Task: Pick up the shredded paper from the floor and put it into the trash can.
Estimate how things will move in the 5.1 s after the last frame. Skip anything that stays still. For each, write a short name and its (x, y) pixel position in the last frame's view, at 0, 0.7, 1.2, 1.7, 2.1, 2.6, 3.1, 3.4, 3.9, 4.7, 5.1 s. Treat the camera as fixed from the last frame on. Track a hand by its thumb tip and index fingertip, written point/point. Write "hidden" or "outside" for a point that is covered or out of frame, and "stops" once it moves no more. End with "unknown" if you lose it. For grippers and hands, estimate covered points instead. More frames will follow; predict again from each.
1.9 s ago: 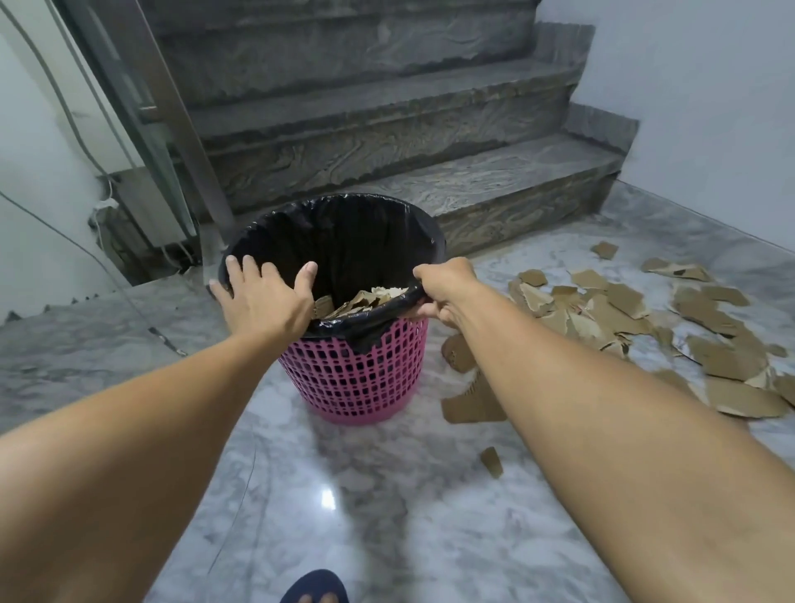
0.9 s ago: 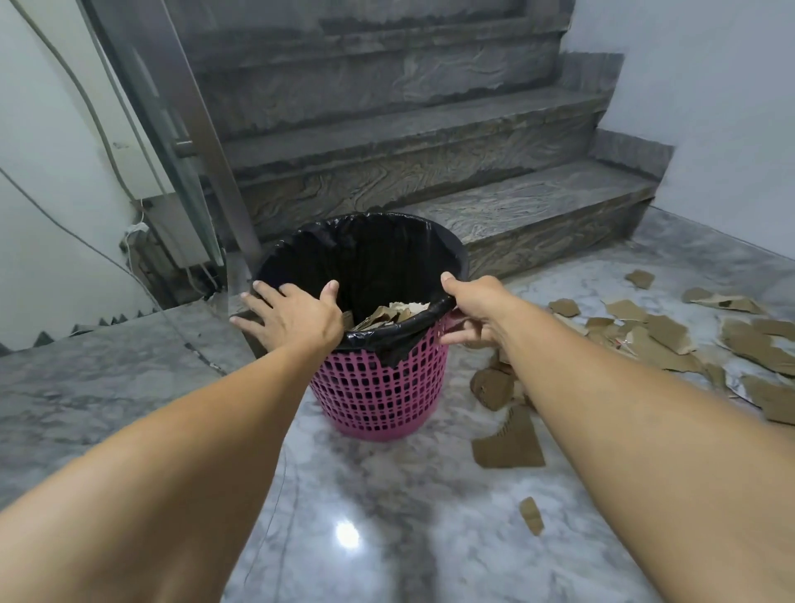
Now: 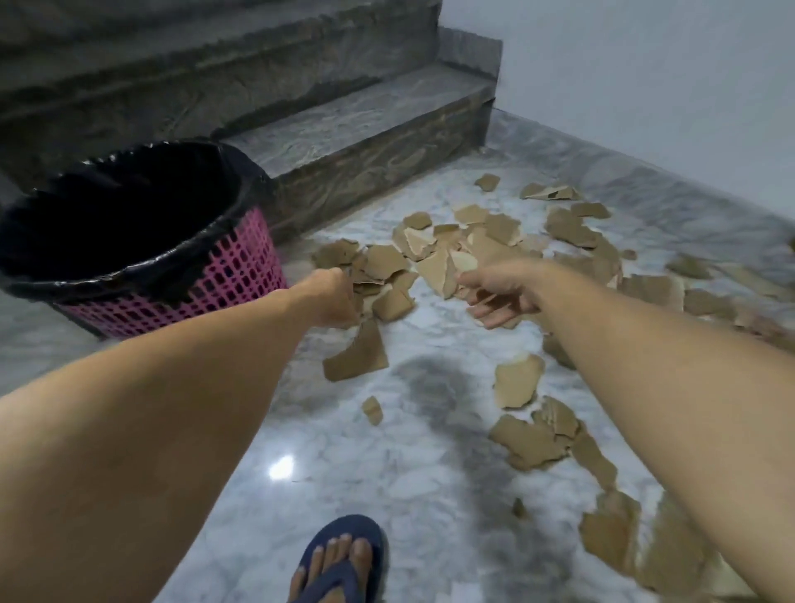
bunch of corrugated cardboard scraps: (358, 352) (367, 342) (381, 299) (387, 306) (389, 296) (407, 296) (447, 325) (453, 327) (453, 327) (422, 273) (237, 144)
bunch of pale cardboard scraps: (518, 379) (510, 387) (485, 306) (476, 310) (466, 311) (497, 293) (567, 280) (567, 302) (523, 353) (502, 313) (368, 156)
left hand: (355, 316)/(345, 316) (386, 366)/(353, 331) (381, 309)/(363, 282) (386, 312)/(345, 290) (392, 307)/(380, 289) (407, 312)/(400, 299) (443, 338)/(433, 318) (449, 337)/(441, 318) (452, 339)/(440, 317) (423, 285)/(406, 262) (234, 159)/(213, 135)
right hand: (457, 279)/(465, 292) (489, 381)/(530, 348) (479, 309)/(485, 272) (461, 306)/(500, 293) (454, 300)/(473, 289) (490, 275)/(509, 252) (565, 272)/(581, 270) (563, 291)/(568, 290) (510, 352)/(545, 319) (494, 308)/(530, 264) (350, 163)/(370, 110)

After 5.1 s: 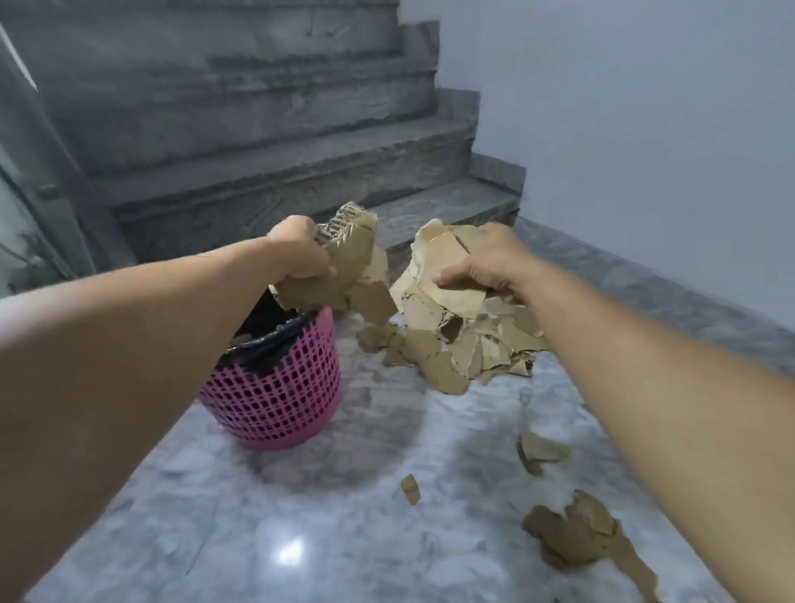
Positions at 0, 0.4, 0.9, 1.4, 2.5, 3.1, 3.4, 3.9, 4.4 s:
bunch of corrugated cardboard scraps: (340, 261) (213, 255) (232, 337) stops
bunch of pale cardboard scraps: (437, 276) (282, 247) (272, 329) stops
small brown cardboard scraps: (410, 489) (410, 489) (410, 489) (410, 489) (434, 463) (441, 430) (445, 434) (435, 418) (365, 261)
small bunch of cardboard scraps: (569, 532) (569, 532) (569, 532) (569, 532) (537, 521) (530, 482) (529, 485) (522, 449) (430, 291)
left hand: (337, 271)/(322, 253) (200, 260)/(188, 249) (244, 291)/(234, 273) (389, 338)/(388, 319) (427, 470)/(436, 464) (429, 436)/(444, 423) (431, 441)/(444, 429) (420, 426)/(436, 416) (355, 277)/(371, 265)
right hand: (424, 281)/(438, 241) (255, 253)/(308, 219) (297, 269)/(307, 261) (436, 361)/(442, 357) (548, 548)/(549, 517) (505, 489)/(514, 427) (515, 497)/(519, 462) (541, 461)/(523, 459) (427, 307)/(415, 301)

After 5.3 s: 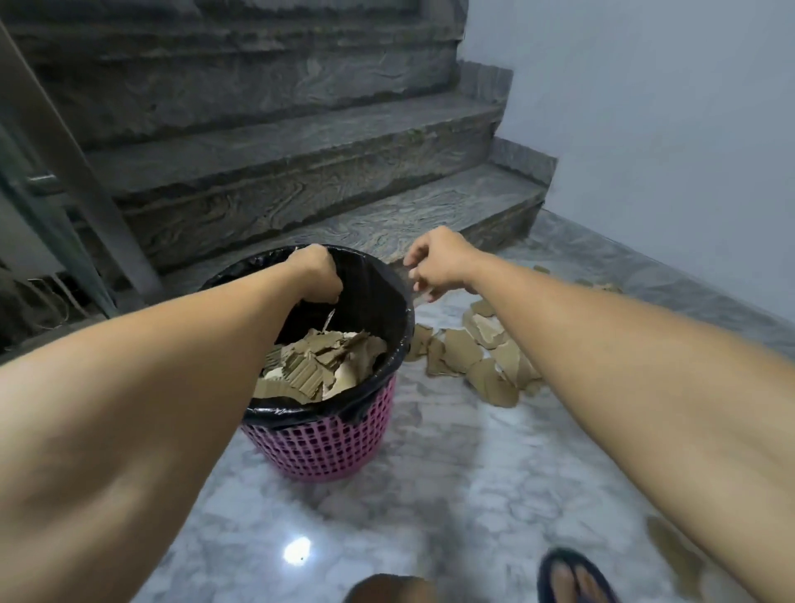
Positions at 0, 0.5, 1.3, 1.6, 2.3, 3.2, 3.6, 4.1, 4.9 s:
pink trash can with black liner: (319, 370) (319, 370) (319, 370) (319, 370) (319, 370) (319, 370) (319, 370) (319, 370) (395, 321)
bunch of brown cardboard scraps: (443, 351) (443, 351) (439, 356) (442, 357) (459, 353) (444, 279) (319, 252) (347, 302) (347, 302)
bunch of pale printed cardboard scraps: (512, 361) (512, 361) (518, 364) (509, 366) (507, 360) (527, 299) (423, 254) (403, 302) (403, 302)
left hand: (335, 297)/(328, 285) (456, 285)/(448, 279) (469, 349)/(414, 341) (465, 354)/(415, 337) (476, 351)/(460, 342) (476, 278)/(450, 250) (332, 251)/(307, 230) (239, 331)/(230, 326) (353, 291)/(315, 273)
right hand: (418, 276)/(410, 273) (525, 295)/(526, 292) (523, 354)/(576, 360) (512, 358)/(565, 362) (518, 352)/(531, 360) (563, 300)/(571, 295) (457, 255)/(467, 242) (359, 293)/(383, 282) (488, 291)/(490, 289)

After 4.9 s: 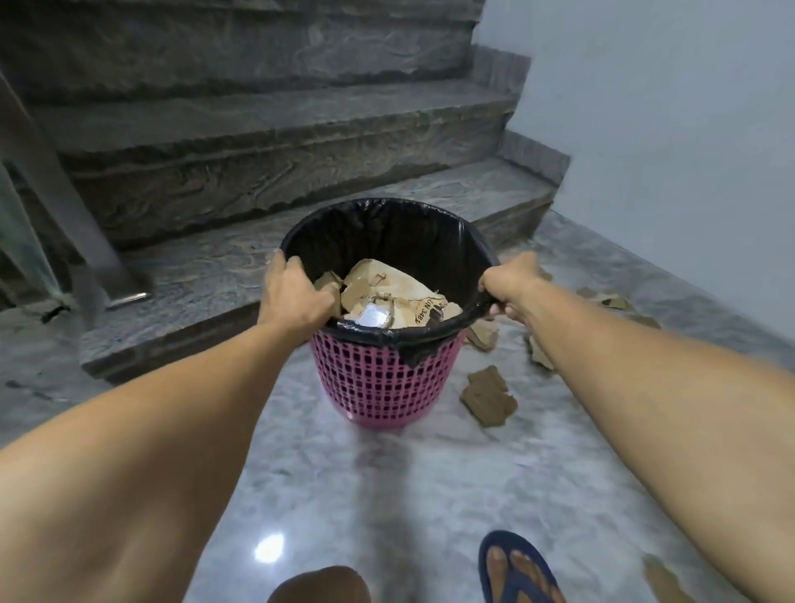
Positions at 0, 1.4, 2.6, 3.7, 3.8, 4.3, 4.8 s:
pink trash can with black liner: (384, 318) (340, 309) stops
bunch of dark cardboard scraps: (488, 397) (487, 405) (474, 348) (477, 326) stops
bunch of flat tan cardboard scraps: (542, 352) (542, 352) (537, 361) (525, 331) (523, 332) (512, 339) (516, 342)
left hand: (332, 283)/(291, 258) (509, 386)/(515, 351) (507, 336)/(472, 309) (496, 318)/(487, 298) (499, 321)/(484, 300) (498, 314)/(492, 302) (498, 317)/(495, 307)
right hand: (487, 293)/(489, 291) (600, 362)/(609, 367) (542, 345)/(562, 320) (536, 323)/(545, 311) (533, 322)/(541, 310) (527, 328)/(525, 308) (536, 334)/(541, 320)

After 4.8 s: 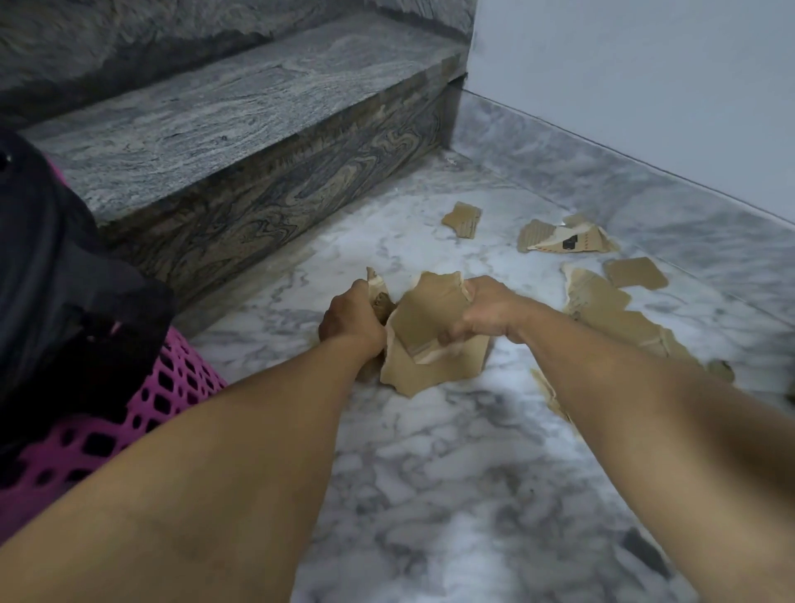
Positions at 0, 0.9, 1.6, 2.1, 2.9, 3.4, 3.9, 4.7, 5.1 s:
pink trash can with black liner: (81, 348) (81, 348) (173, 373) (284, 293) (348, 228) (377, 211) stops
bunch of dark cardboard scraps: (376, 308) (82, 100) (259, 159) stops
bunch of flat tan cardboard scraps: (434, 333) (320, 102) (353, 167) stops
bunch of printed cardboard scraps: hidden (614, 404) (614, 404) (614, 404) (614, 404) (614, 404) (653, 405) (619, 374) (610, 337)
bunch of large brown cardboard scraps: hidden hidden hidden hidden hidden outside outside (722, 449) (697, 466)
left hand: (371, 321)/(366, 300) outside outside outside (225, 173)/(57, 96) (714, 187)/(664, 130) (638, 407)/(587, 337) (607, 369)/(599, 342) (584, 325)/(577, 308)

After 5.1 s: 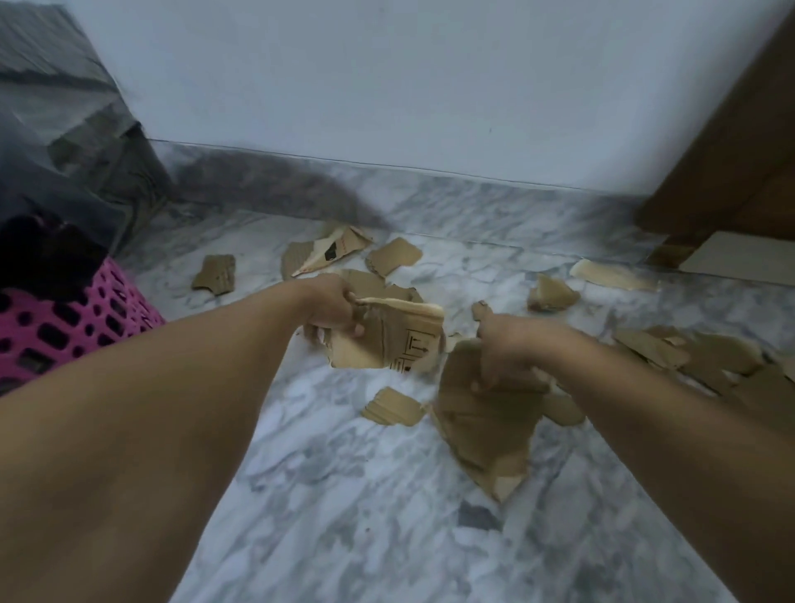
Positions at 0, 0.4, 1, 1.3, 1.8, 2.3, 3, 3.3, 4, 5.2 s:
bunch of printed cardboard scraps: (388, 331) (408, 340) (398, 352) (384, 370) (392, 381) (379, 273) hidden outside hidden hidden
bunch of large brown cardboard scraps: (488, 410) (485, 427) (494, 450) (508, 442) (501, 485) (556, 364) hidden outside hidden hidden
left hand: (358, 334)/(349, 319) (397, 341)/(399, 268) (399, 358)/(371, 309) (382, 380)/(355, 332) (387, 396)/(362, 361) (371, 290)/(338, 232) unknown
right hand: (470, 389)/(479, 343) (480, 444)/(465, 361) (483, 461)/(486, 392) (500, 436)/(505, 343) (498, 513)/(498, 421) (558, 342)/(546, 292) unknown

